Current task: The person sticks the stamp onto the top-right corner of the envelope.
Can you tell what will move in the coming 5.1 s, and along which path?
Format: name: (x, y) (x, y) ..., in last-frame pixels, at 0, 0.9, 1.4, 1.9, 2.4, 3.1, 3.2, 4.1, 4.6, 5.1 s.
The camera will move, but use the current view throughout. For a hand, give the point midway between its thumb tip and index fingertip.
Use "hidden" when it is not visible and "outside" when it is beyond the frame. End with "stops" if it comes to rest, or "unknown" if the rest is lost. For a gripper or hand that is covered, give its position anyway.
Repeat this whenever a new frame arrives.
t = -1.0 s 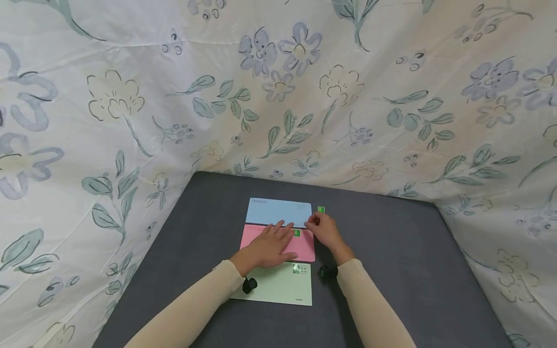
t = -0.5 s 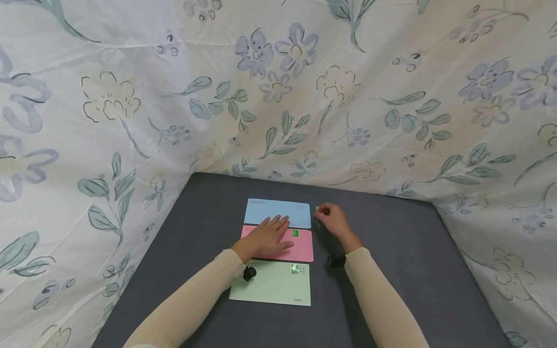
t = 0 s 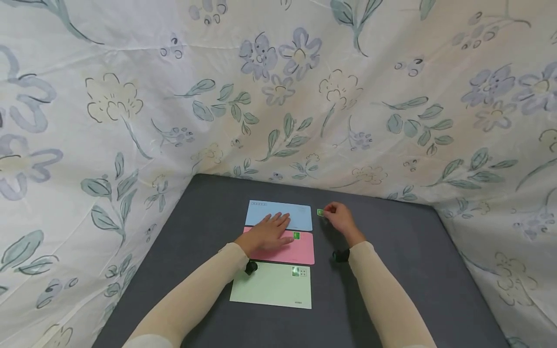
right hand: (327, 212) (327, 209) (326, 209) (327, 209) (327, 208) (326, 209) (326, 209) (326, 208) (322, 205) (318, 205)

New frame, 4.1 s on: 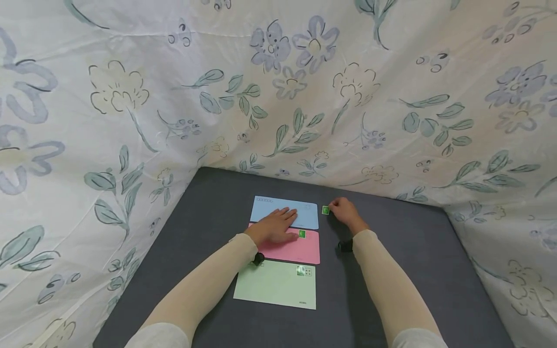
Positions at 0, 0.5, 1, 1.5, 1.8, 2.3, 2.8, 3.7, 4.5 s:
small green postage stamp: (326, 210) (322, 207) (318, 207) (314, 206) (312, 206) (307, 205) (304, 205) stops
right hand: (333, 207) (330, 204) (325, 203) (321, 203) (319, 202) (314, 202) stops

